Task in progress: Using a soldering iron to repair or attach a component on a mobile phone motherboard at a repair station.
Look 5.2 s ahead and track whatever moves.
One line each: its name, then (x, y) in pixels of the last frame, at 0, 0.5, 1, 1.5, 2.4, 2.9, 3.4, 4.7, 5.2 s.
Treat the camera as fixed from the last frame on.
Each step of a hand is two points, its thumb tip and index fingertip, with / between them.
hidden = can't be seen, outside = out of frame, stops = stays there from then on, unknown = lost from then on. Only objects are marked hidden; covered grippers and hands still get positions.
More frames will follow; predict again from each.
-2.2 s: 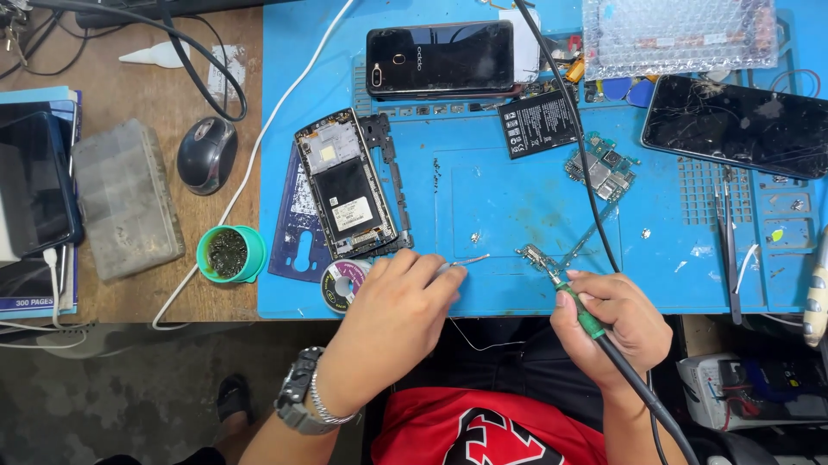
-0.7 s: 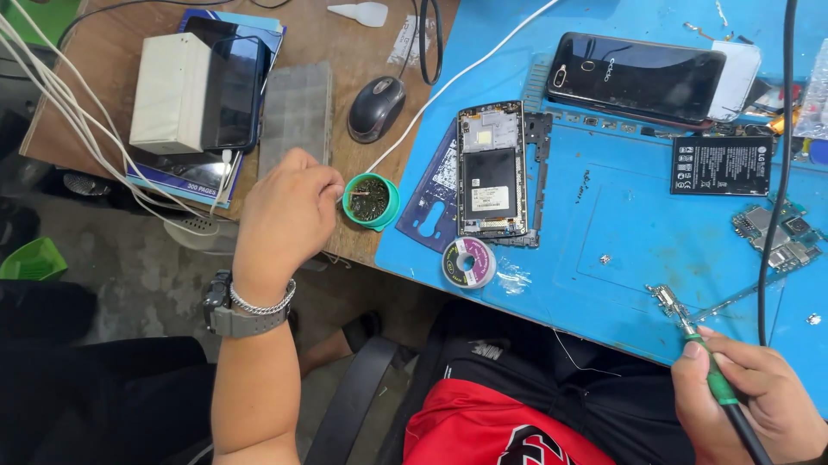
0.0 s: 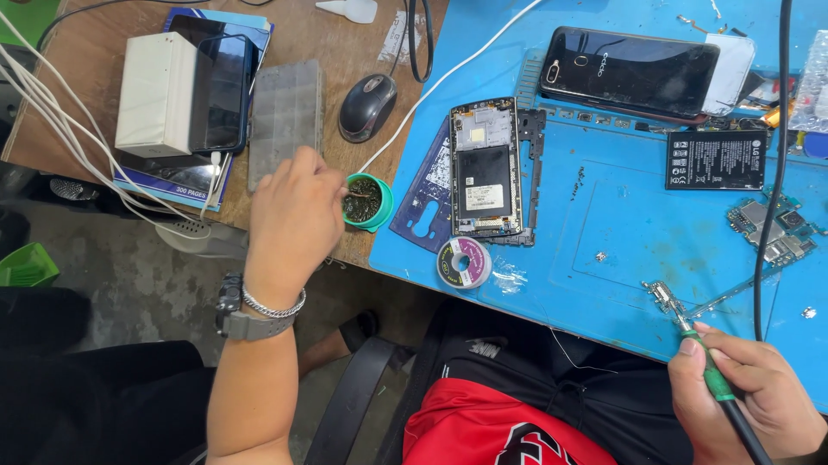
green and black soldering iron: (717, 385) (714, 392) (729, 392) (717, 384) (698, 377) stops
strip of copper desoldering wick: (354, 195) (465, 282) (657, 306) (652, 290) stops
left hand: (334, 190)/(336, 197) (454, 286)/(453, 277) (625, 313)/(636, 302) (634, 297)/(630, 292) stops
right hand: (684, 344)/(698, 376) (688, 347)/(712, 381) (699, 347)/(728, 385) (690, 340)/(716, 378) (668, 333)/(690, 358) (669, 332)/(689, 358) (669, 333)/(686, 360) (668, 333)/(692, 356) (667, 334)/(693, 357)

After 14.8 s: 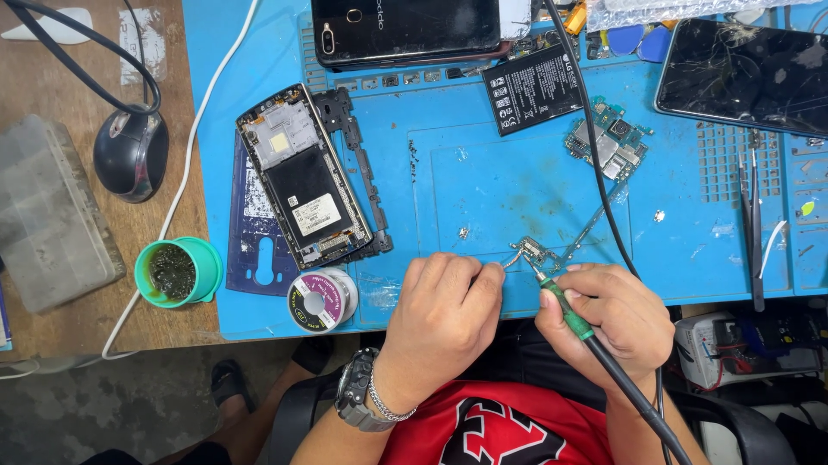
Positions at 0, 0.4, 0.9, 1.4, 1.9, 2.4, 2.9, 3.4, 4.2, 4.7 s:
green and black soldering iron: (580, 328) (579, 328) (598, 328) (598, 327) (596, 327) (611, 330) (783, 364) outside (710, 362) (560, 391)
strip of copper desoldering wick: (511, 261) (511, 262) (510, 262) (506, 262) (505, 262) (510, 267) (512, 282) (465, 278) outside outside
left hand: (495, 275)/(494, 272) (491, 275)/(492, 276) (496, 276)/(487, 282) (497, 276)/(490, 272) (493, 275)/(489, 273) (494, 281)/(491, 279) (496, 296)/(491, 295) (442, 291)/(456, 310) outside outside/(590, 463)
right hand: (542, 288)/(569, 308) (542, 290)/(570, 310) (563, 289)/(592, 315) (560, 290)/(588, 313) (559, 290)/(589, 315) (569, 299)/(601, 307) (716, 304)/(785, 314) (800, 327)/outside (687, 362)/(730, 374) (552, 422)/(590, 421)

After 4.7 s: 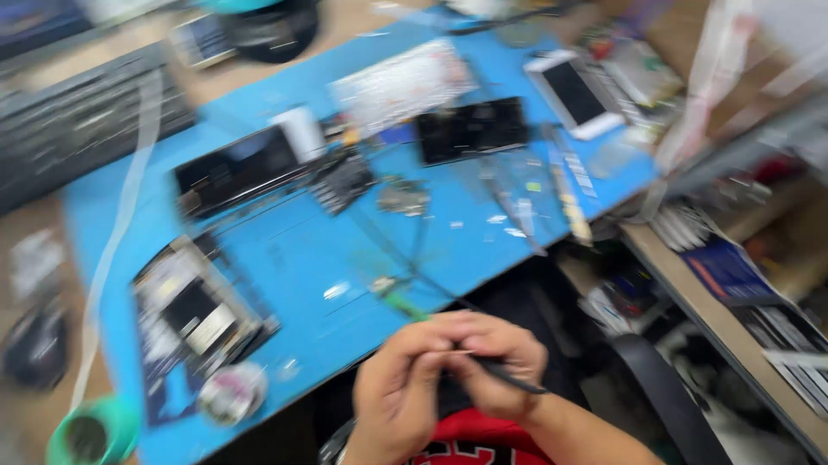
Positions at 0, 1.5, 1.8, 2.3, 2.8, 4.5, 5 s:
green and black soldering iron: (432, 325) (452, 307) (454, 313) (453, 309) (454, 309) (428, 305) (354, 342)
strip of copper desoldering wick: (459, 351) (510, 326) (512, 339) (510, 331) (514, 333) (478, 318) (401, 341)
metal scissors: hidden (771, 424) (572, 376) (563, 376) (565, 379) hidden hidden
left hand: (429, 355)/(447, 353) (491, 333)/(491, 337) (494, 343)/(492, 349) (494, 337)/(493, 337) (496, 339)/(496, 339) (465, 330)/(465, 329) (393, 357)/(395, 354)
right hand: (450, 364)/(468, 348) (732, 402)/(697, 411) (577, 415)/(567, 376) (570, 430)/(565, 377) (569, 443)/(566, 377) unknown

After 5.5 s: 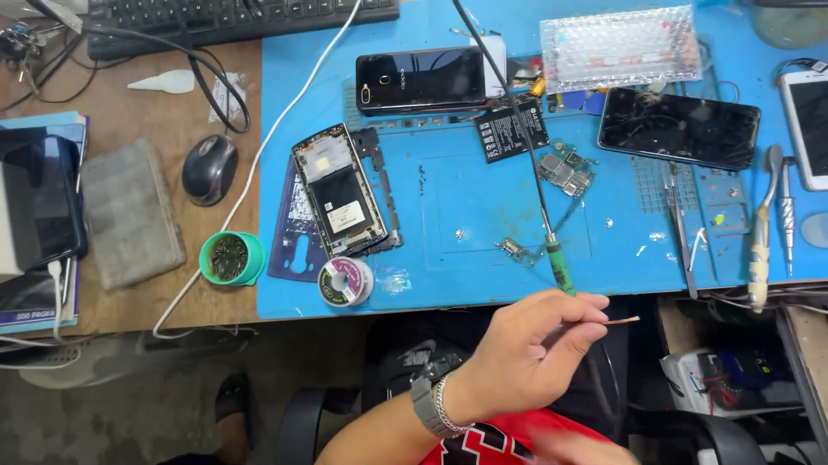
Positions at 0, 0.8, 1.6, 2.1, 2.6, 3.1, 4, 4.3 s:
green and black soldering iron: (565, 285) (723, 313) (590, 305) stops
strip of copper desoldering wick: (620, 320) (514, 260) (520, 251) stops
left hand: (595, 331)/(599, 326) (509, 279)/(507, 275) (512, 258)/(504, 263) (511, 257)/(501, 269) stops
right hand: (540, 452)/(521, 406) (702, 320)/(737, 328) (568, 299)/(591, 300) (566, 296)/(590, 300) stops

